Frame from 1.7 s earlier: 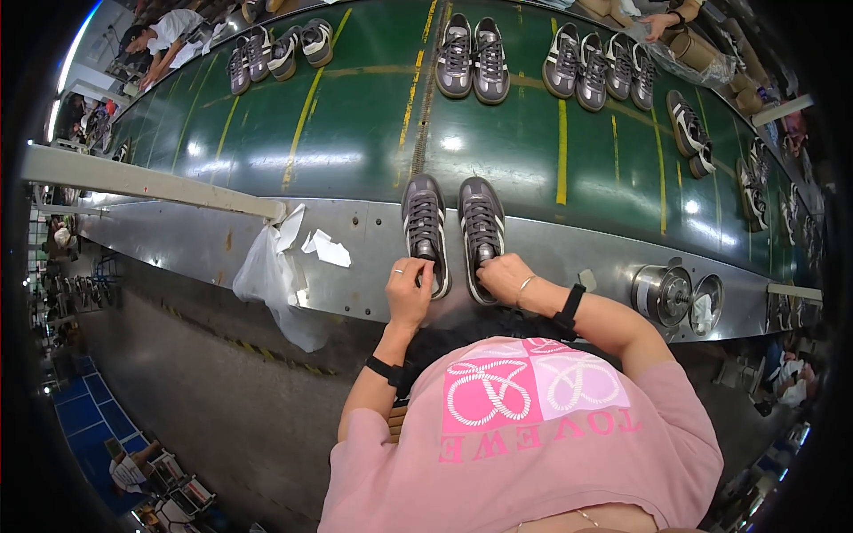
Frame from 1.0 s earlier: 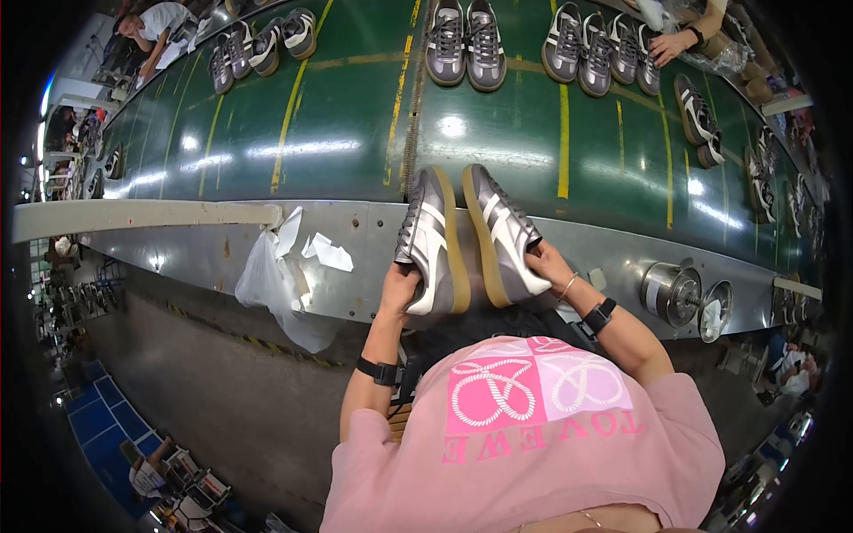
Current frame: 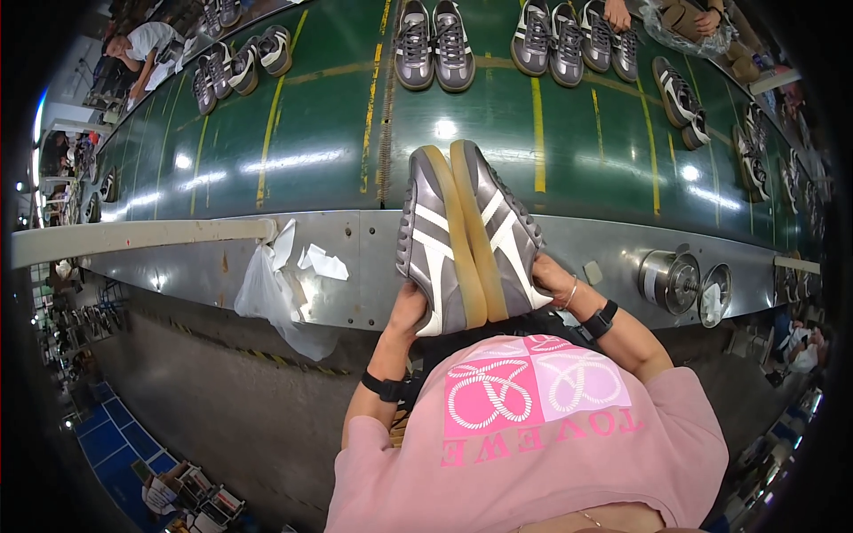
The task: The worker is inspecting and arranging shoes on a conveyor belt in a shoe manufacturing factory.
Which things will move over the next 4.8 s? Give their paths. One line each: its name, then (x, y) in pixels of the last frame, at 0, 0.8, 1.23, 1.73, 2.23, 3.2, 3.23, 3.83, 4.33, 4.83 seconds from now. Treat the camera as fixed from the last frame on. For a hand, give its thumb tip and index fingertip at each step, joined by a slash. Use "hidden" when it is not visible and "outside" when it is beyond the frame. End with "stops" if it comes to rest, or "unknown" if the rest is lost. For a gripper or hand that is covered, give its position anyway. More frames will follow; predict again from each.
grey sneaker with white stripes: (440, 243) (435, 242) (436, 252) (429, 242) (440, 239) (415, 223) (413, 222) (319, 116) (275, 76) (275, 76)
grey sneaker with white stripes: (497, 231) (489, 223) (491, 225) (501, 219) (490, 229) (465, 241) (464, 240) (367, 121) (307, 62) (307, 62)
grey sneaker with white stripes: (413, 47) (413, 47) (413, 47) (413, 47) (413, 47) (413, 47) (413, 47) (413, 47) (413, 47) outside
grey sneaker with white stripes: (453, 48) (453, 48) (453, 48) (453, 48) (453, 48) (453, 48) (453, 48) (453, 48) (453, 48) outside
left hand: (432, 280)/(432, 258) (451, 280)/(405, 235) (450, 274)/(413, 238) (402, 234)/(426, 228) (410, 228)/(444, 224) (450, 281)/(431, 237) (451, 279)/(434, 236) (335, 141)/(327, 109) (432, 39)/(404, 20) (444, 78)/(428, 63)
right hand: (512, 265)/(499, 249) (501, 271)/(513, 208) (500, 270)/(508, 210) (523, 224)/(516, 202) (520, 215)/(486, 224) (511, 249)/(515, 262) (512, 246)/(516, 261) (518, 235)/(524, 260) (520, 243)/(528, 269) (524, 241)/(534, 267)

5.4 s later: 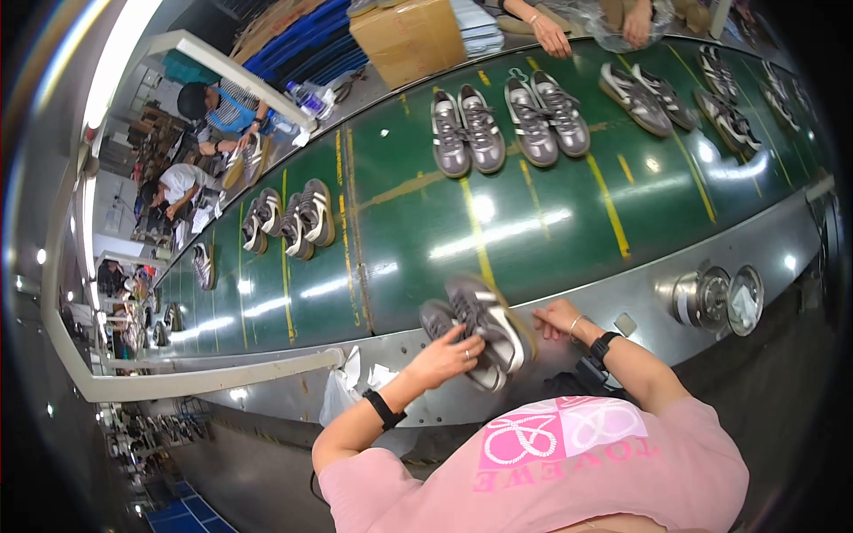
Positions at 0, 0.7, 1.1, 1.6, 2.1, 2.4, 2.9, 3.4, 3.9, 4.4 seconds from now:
grey sneaker with white stripes: (490, 324) (502, 338) (527, 343) (518, 318) (517, 328) (524, 328) (531, 337) (550, 372) stops
grey sneaker with white stripes: (460, 346) (484, 368) (484, 368) (484, 368) (484, 368) (484, 368) (484, 368) (510, 380) (507, 362) (525, 362)
small white wiping cloth: (744, 305) (742, 291) (743, 292) (595, 318) (603, 310) (607, 306) (614, 299) (610, 310) (547, 327) hidden
left hand: (454, 365)/(468, 361) (487, 280)/(463, 277) (518, 283)/(500, 272) (489, 257)/(459, 259) (515, 269)/(484, 269) (530, 267)/(500, 264) (495, 268)/(472, 263) (485, 310)/(467, 302) (482, 251)/(448, 249) (546, 222)/(506, 211)
right hand: (535, 310)/(542, 329) (737, 294)/(743, 277) (748, 295)/(749, 280) (603, 313)/(595, 303) (561, 334)/(556, 334) (564, 334)/(556, 333) (620, 296)/(613, 287) (614, 304)/(609, 295) (566, 320)/(555, 316) (566, 306)/(553, 304)

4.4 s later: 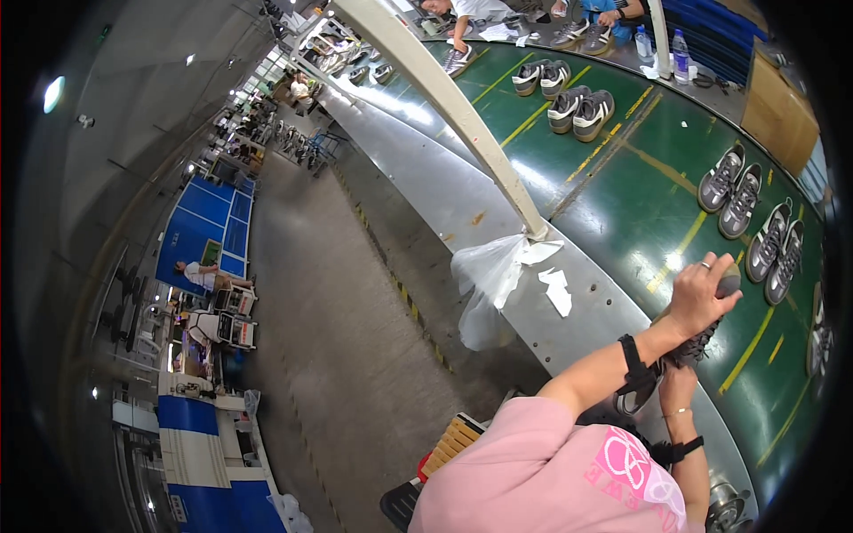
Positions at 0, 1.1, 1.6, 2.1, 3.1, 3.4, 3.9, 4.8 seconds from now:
grey sneaker with white stripes: (637, 389) (659, 377) (656, 391) (659, 397) (663, 384) (662, 379) (677, 370) (660, 374)
grey sneaker with white stripes: (702, 320) (630, 350) (627, 371) (631, 357) (633, 361) (638, 356) (651, 338) (629, 345)
left hand: (734, 294)/(729, 257) (629, 381)/(636, 360) (622, 370)/(620, 357) (620, 395)/(619, 375) (607, 401)/(615, 359) (622, 374)/(623, 344) (641, 315)/(640, 323) (620, 335)/(614, 342)
right hand: (668, 365)/(665, 352) (662, 388)/(676, 369) (662, 368)/(667, 358) (667, 393)/(671, 380) (650, 436)/(677, 420) (653, 415)/(678, 400) (697, 374)/(695, 362) (667, 391)/(674, 376)

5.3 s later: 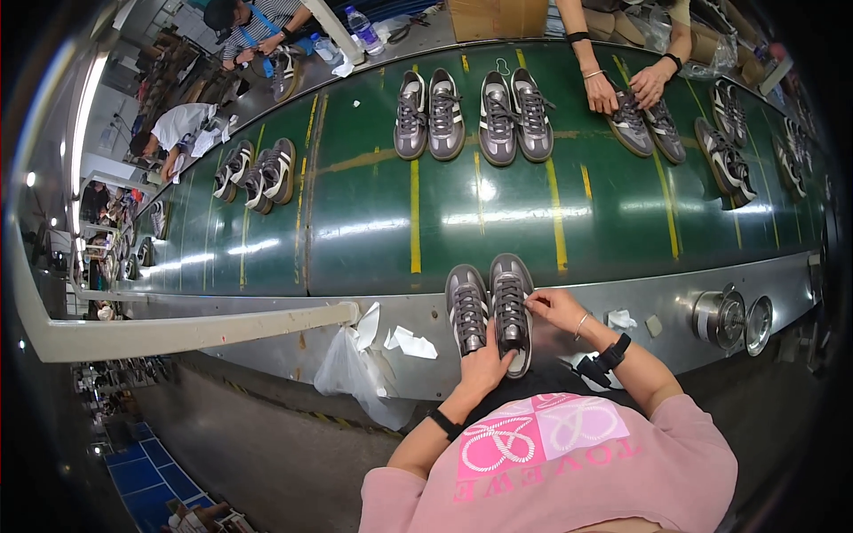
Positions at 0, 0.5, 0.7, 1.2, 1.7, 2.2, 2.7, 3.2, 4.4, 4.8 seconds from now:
grey sneaker with white stripes: (510, 312) (425, 225) (379, 158) stops
grey sneaker with white stripes: (468, 310) (379, 229) (346, 168) (342, 175) stops
grey sneaker with white stripes: (411, 116) (411, 116) (411, 116) (411, 116) (462, 123) (518, 303) (526, 297) (531, 305) (654, 276) (664, 284)
grey sneaker with white stripes: (445, 115) (445, 115) (445, 115) (445, 115) (505, 148) (523, 316) (582, 315) stops
small white wiping cloth: (621, 320) (621, 320) (621, 320) (621, 320) (621, 320) (621, 320) (621, 320) (651, 307) (772, 307) (606, 308)
left hand: (511, 355)/(491, 321) (411, 254)/(393, 231) (375, 168)/(359, 154) (461, 116)/(439, 99) (462, 183)/(467, 164) (480, 346)/(492, 346) (510, 249)/(502, 235) (530, 249)/(505, 238) (592, 225)/(572, 207) (607, 228)/(587, 210)
right hand: (530, 305)/(527, 303) (528, 270)/(522, 269) (529, 286)/(524, 284) (530, 297)/(526, 292) (533, 288)/(530, 285) (676, 296)/(676, 288) (714, 323)/(722, 313) (653, 314)/(654, 301) (765, 317)/(770, 303) (620, 311)/(614, 303)

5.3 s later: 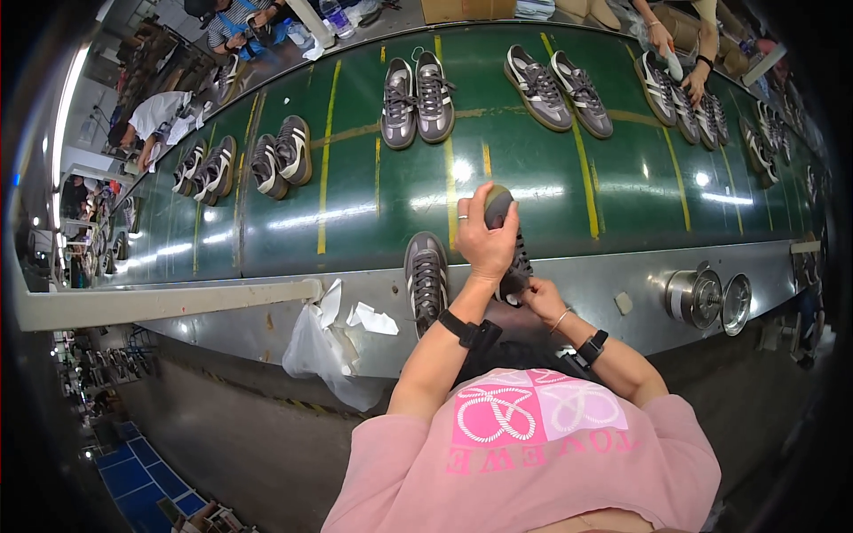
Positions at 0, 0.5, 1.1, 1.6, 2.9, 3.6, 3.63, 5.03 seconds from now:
grey sneaker with white stripes: (507, 244) (518, 245) (497, 273) (536, 292) (536, 292) (536, 292) (536, 292) (592, 285)
grey sneaker with white stripes: (426, 280) (426, 280) (426, 280) (455, 293) (526, 214) (505, 213) (492, 215) (500, 260)
small white wiping cloth: (514, 298) (546, 292) (585, 283) (585, 284) (512, 276) (560, 287) (573, 281) (764, 289)
left hand: (515, 206)/(492, 183) (537, 214)/(520, 191) (481, 202)/(463, 185) (460, 243)/(443, 231) (512, 168)/(468, 151) (473, 164)/(434, 157) (455, 164)/(419, 161) (502, 274)/(496, 261)
right hand: (518, 297)/(513, 293) (523, 306)/(517, 301) (592, 289)/(585, 274) (588, 290)/(585, 274) (518, 276)/(516, 274) (571, 288)/(557, 279) (584, 286)/(571, 275) (555, 276)/(556, 261)

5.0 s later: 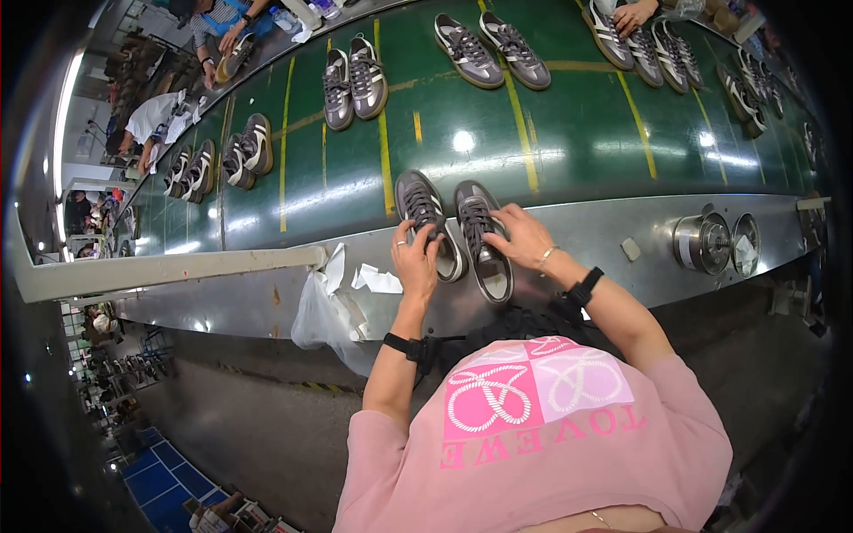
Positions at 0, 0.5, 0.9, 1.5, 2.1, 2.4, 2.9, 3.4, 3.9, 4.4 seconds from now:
grey sneaker with white stripes: (484, 240) (488, 241) (493, 234) (494, 234) (500, 231) (503, 213) (512, 199) (500, 231) (473, 230) (239, 186)
grey sneaker with white stripes: (426, 224) (432, 224) (436, 220) (450, 232) (459, 237) (456, 223) (458, 217) (459, 242) (470, 234) (335, 131)
left hand: (437, 238)/(429, 225) (463, 273)/(435, 245) (468, 281)/(455, 249) (476, 292)/(464, 277) (457, 258)/(436, 237) (436, 226)/(434, 218) (433, 220)/(433, 213) (448, 264)/(456, 273) (424, 322)/(425, 321) (360, 368)/(360, 365)
right hand: (492, 235)/(494, 220) (505, 260)/(497, 255) (510, 287)/(501, 271) (516, 280)/(507, 266) (524, 241)/(523, 216) (539, 208)/(524, 202) (537, 202)/(522, 198) (523, 261)/(516, 252) (505, 282)/(508, 264) (341, 170)/(355, 151)

